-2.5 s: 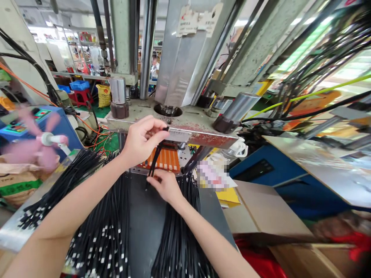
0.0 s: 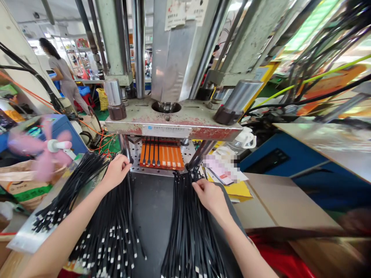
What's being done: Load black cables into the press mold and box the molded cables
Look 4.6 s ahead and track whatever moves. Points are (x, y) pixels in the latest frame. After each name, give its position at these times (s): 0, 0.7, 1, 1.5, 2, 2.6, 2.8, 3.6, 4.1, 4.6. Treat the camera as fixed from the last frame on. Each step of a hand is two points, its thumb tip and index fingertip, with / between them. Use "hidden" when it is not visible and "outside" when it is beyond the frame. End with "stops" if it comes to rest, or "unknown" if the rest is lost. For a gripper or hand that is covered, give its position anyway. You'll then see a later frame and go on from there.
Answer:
black flat cable: hidden (171, 171) (171, 174) (170, 151) (167, 152) (163, 157) (165, 152) stops
black flat cable: hidden (174, 174) (173, 175) (175, 151) (171, 160) (168, 157) (169, 152) stops
black flat cable: hidden hidden hidden hidden hidden hidden hidden (153, 185) (174, 163) (179, 155)
black flat cable: hidden hidden hidden hidden hidden hidden hidden (179, 170) (177, 163) (182, 155)
left hand: (129, 164)/(127, 167) (182, 163)/(181, 164) (190, 171)/(185, 169) (169, 157)/(171, 149) (169, 170)/(171, 157) (163, 144)/(164, 140) (137, 163)/(135, 163) (166, 163)/(169, 164) (182, 144)/(184, 145) (177, 164)/(178, 161)
right hand: (194, 183)/(194, 187) (167, 182)/(163, 183) (163, 188)/(158, 187) (167, 149)/(167, 153) (170, 147)/(167, 147) (178, 158)/(178, 157) (199, 186)/(208, 194) (184, 179)/(186, 183) (169, 182)/(169, 185) (176, 150)/(176, 153)

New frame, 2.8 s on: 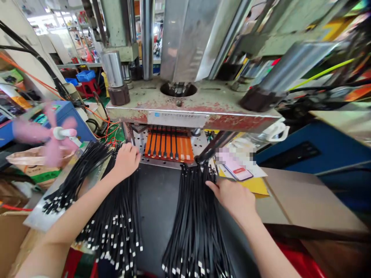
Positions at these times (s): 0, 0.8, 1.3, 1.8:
black flat cable: hidden (156, 179) (182, 157) (187, 146)
black flat cable: hidden (187, 164) (186, 157) (191, 147)
left hand: (141, 153)/(139, 153) (173, 156)/(176, 158) (195, 136)/(197, 137) (185, 157)/(187, 153)
right hand: (207, 180)/(216, 188) (193, 174)/(194, 179) (175, 176)/(174, 180) (185, 140)/(185, 144)

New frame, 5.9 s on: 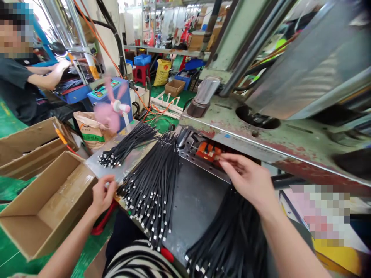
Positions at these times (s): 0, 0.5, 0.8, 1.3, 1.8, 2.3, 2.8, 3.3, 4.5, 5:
black flat cable: hidden hidden hidden (228, 184) (181, 169) (164, 161) (176, 174) (176, 174) hidden hidden
black flat cable: hidden hidden (263, 203) (261, 185) (187, 175) hidden hidden hidden hidden hidden
left hand: (113, 182)/(113, 177) (164, 147)/(160, 150) (165, 144)/(159, 146) (287, 170)/(282, 169) (176, 133)/(170, 138) (158, 135)/(152, 128) (175, 145)/(174, 146) (220, 149)/(218, 148) unknown
right hand: (224, 164)/(221, 159) (248, 218)/(262, 241) (263, 213)/(252, 214) (250, 190)/(228, 183) (200, 214)/(203, 218) (255, 222)/(253, 211) (290, 215)/(285, 212) (291, 215)/(282, 210) unknown

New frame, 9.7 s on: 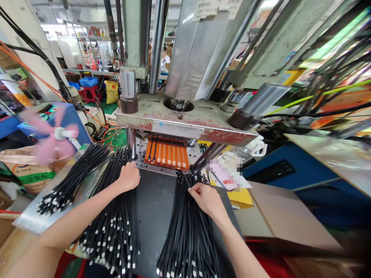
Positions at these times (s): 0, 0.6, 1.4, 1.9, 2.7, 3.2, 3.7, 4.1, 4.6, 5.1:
black flat cable: hidden (146, 194) (161, 154) (160, 146) (159, 154) (160, 152) (161, 149) stops
black flat cable: hidden (167, 178) (166, 153) (164, 147) stops
black flat cable: hidden hidden hidden hidden hidden hidden hidden (147, 191) (173, 171) (177, 150)
black flat cable: hidden hidden hidden hidden hidden hidden hidden (174, 180) (181, 171) (184, 150)
left hand: (139, 176)/(137, 177) (156, 166)/(152, 165) (179, 146)/(173, 135) (160, 165)/(166, 155) (170, 140)/(166, 135) (165, 137)/(165, 134) (140, 176)/(137, 174) (155, 164)/(157, 164) (191, 151)/(178, 150) (177, 159)/(179, 153)
right hand: (192, 189)/(193, 194) (168, 183)/(165, 185) (162, 150)/(161, 153) (165, 144)/(162, 143) (161, 163)/(159, 158) (162, 155)/(161, 152) (192, 188)/(194, 193) (174, 183)/(170, 185) (168, 179)/(162, 182) (173, 146)/(172, 150)

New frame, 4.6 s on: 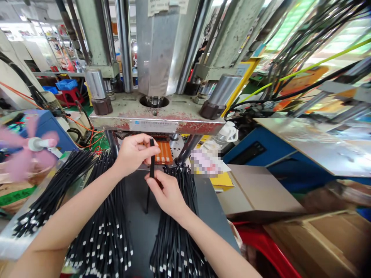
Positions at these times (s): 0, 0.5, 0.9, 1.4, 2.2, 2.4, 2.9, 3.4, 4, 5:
black flat cable: (151, 170) (158, 148) (155, 148) (152, 147) (153, 149) (153, 149) (153, 149) hidden hidden hidden
black flat cable: (153, 170) (162, 148) (159, 155) (155, 153) (158, 148) (158, 148) (158, 148) hidden hidden hidden
black flat cable: hidden hidden hidden hidden hidden hidden (126, 166) (162, 159) (171, 149) (166, 149)
black flat cable: hidden hidden hidden hidden hidden hidden (164, 178) (167, 159) (173, 149) (170, 152)
left hand: (164, 148)/(155, 149) (158, 157)/(159, 151) (152, 164)/(155, 160) (155, 170)/(160, 158) (145, 148)/(146, 142) (116, 162)/(111, 161) (131, 156)/(129, 160) (168, 162)/(172, 165) (180, 143)/(179, 147) (169, 154)/(169, 146)
right hand: (149, 178)/(145, 181) (155, 144)/(155, 148) (153, 141)/(153, 148) (157, 142)/(152, 141) (172, 159)/(171, 156) (179, 182)/(184, 186) (165, 183)/(161, 184) (164, 168)/(164, 176) (163, 163)/(162, 167) (170, 141)/(164, 138)

